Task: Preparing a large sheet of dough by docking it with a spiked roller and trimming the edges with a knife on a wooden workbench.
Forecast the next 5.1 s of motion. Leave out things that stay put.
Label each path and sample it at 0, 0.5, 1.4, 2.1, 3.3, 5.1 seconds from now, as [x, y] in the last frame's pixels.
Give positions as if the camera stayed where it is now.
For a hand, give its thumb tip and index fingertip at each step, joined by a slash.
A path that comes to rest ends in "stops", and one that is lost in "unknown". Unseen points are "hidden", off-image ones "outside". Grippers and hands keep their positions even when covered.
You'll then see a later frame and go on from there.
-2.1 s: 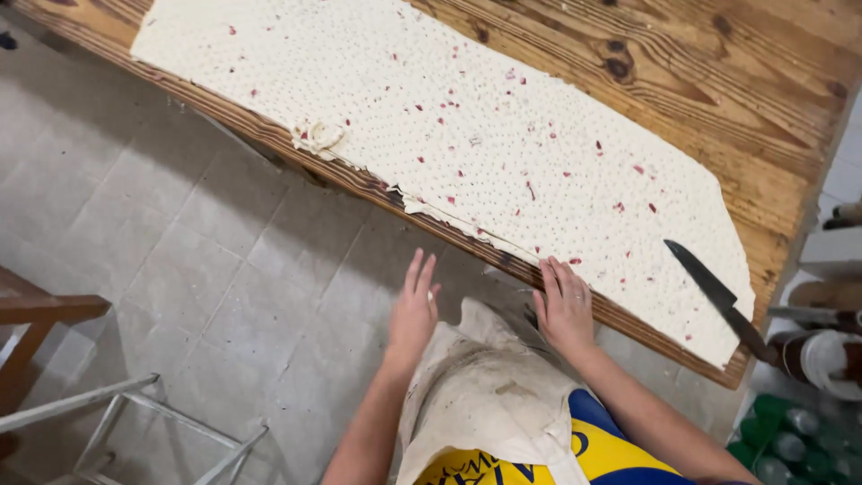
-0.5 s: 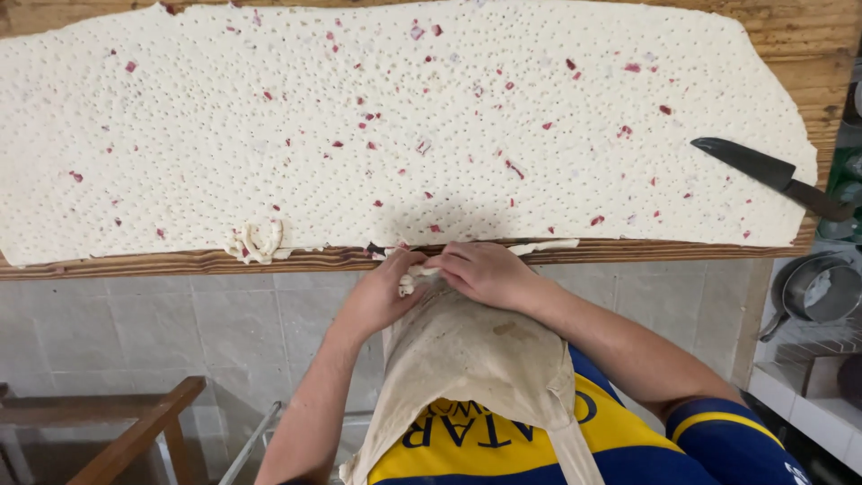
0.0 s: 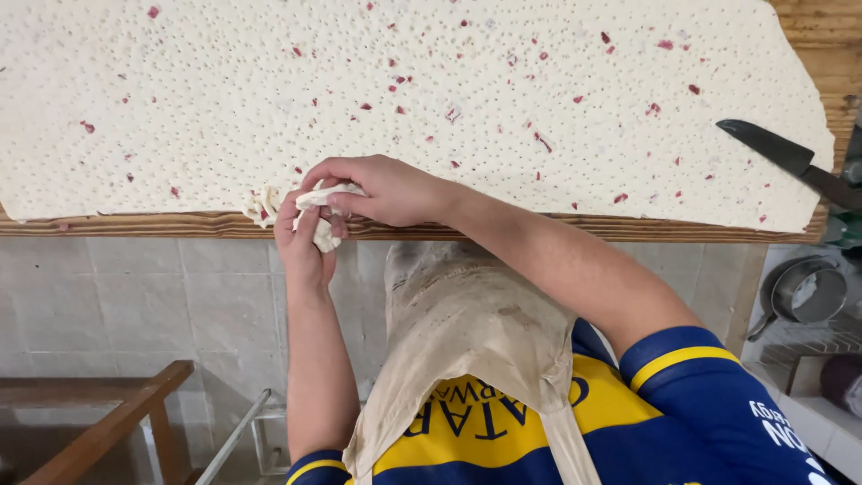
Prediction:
clump of dough scraps: [267, 205] [267, 205] [434, 180] [353, 179] outside outside
ragged dough strip: [323, 210] [403, 139] [472, 181] [301, 151] hidden hidden
left hand: [315, 200]/[313, 194] [367, 130]/[362, 86] [433, 187]/[415, 168] [291, 163]/[298, 150] outside [291, 191]/[270, 158]
right hand: [329, 212]/[304, 183] [401, 99]/[379, 90] [475, 136]/[451, 122] [320, 139]/[301, 118] [328, 167]/[338, 147] [773, 201]/[810, 174]

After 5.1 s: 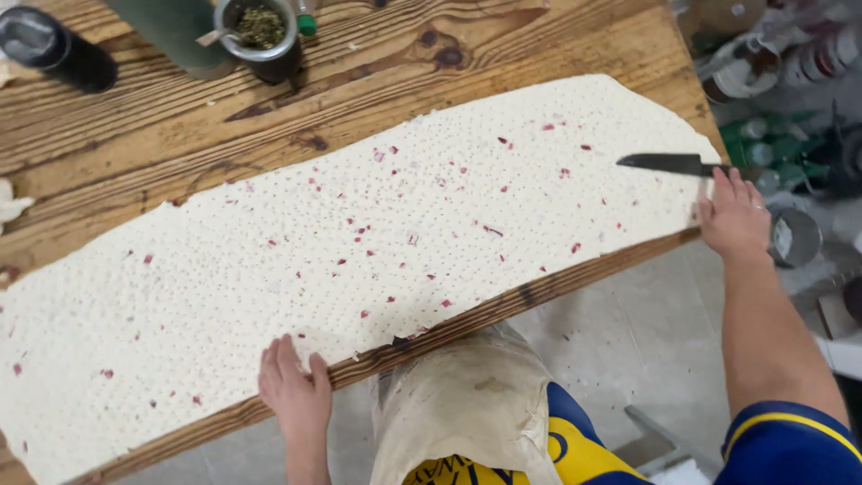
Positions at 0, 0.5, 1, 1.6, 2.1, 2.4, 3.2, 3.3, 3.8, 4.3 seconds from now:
black kitchen knife: [681, 164] [610, 140] [541, 116] outside outside [34, 242] [245, 169] [266, 165] [377, 126] [478, 90]
left hand: [313, 357]/[286, 337] [292, 426]/[266, 420] [120, 404]/[84, 407] [19, 305]/outside [15, 296]/outside [9, 301]/outside [66, 279]/[4, 279] [133, 254]/[81, 239] [338, 171]/[303, 151] [342, 175]/[303, 152]

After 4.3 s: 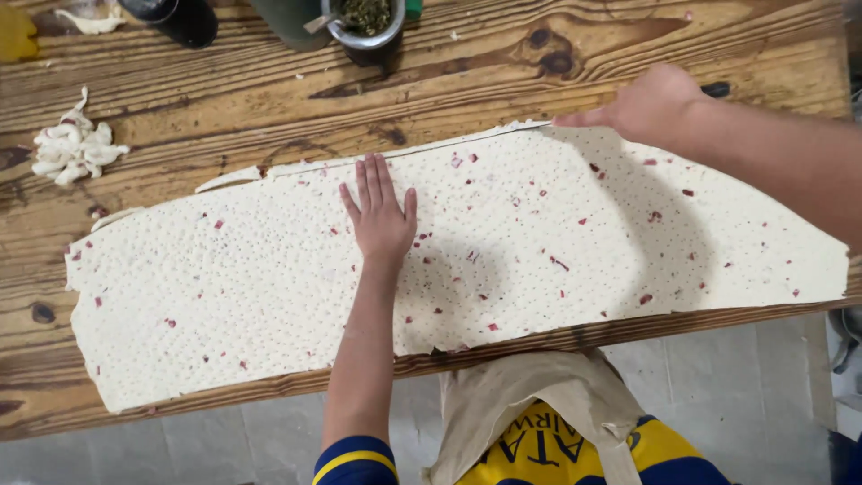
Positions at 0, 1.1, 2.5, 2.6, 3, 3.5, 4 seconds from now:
black kitchen knife: [579, 123] [762, 186] [704, 237] stops
long thin dough strip: [418, 147] [418, 147] [418, 147] [418, 147] [373, 177] [330, 175] [369, 174]
short dough strip: [229, 179] [229, 179] [229, 179] [229, 179] [210, 178] [185, 176] [183, 171]
left hand: [412, 189]/[377, 158] [420, 163]/[394, 136] [246, 273]/[214, 254] [236, 245]/[212, 223] [254, 186]/[242, 171] [272, 174]/[273, 162] [233, 158]/[238, 141]
right hand: [669, 93]/[556, 117] [846, 230]/[780, 175] [390, 255]/[384, 208] [367, 240]/[365, 200] [282, 192]/[289, 168] [261, 166]/[261, 148] [604, 245]/[637, 221]

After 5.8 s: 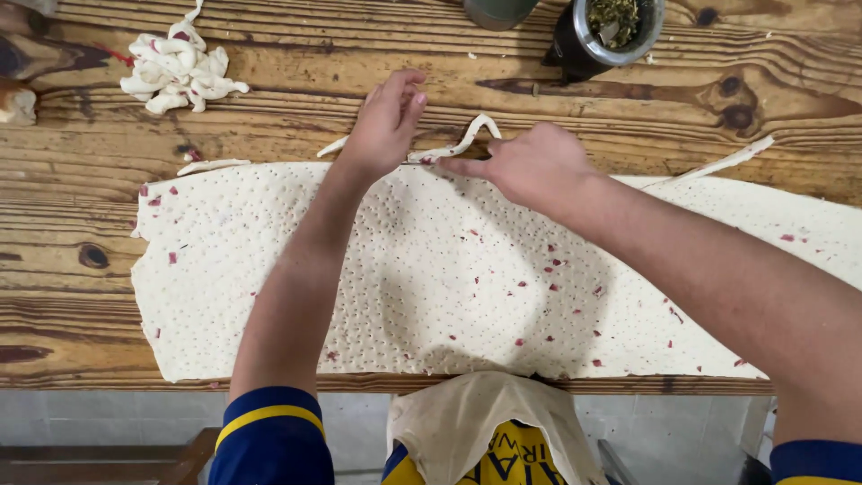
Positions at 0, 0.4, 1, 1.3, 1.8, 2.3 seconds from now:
black kitchen knife: [444, 163] [473, 168] [553, 208] [526, 304] [480, 349] [480, 349]
long thin dough strip: [485, 124] [492, 123] [497, 132] [526, 211] [522, 272] [460, 358]
left hand: [422, 95]/[423, 78] [440, 109]/[446, 91] [452, 155]/[451, 147] [440, 141]/[460, 150] [433, 287]/[454, 254] [437, 372]/[459, 362]
right hand: [505, 183]/[436, 162] [553, 187]/[476, 167] [625, 237]/[563, 217] [591, 338]/[537, 307] [496, 292]/[526, 251] [485, 331]/[426, 275]

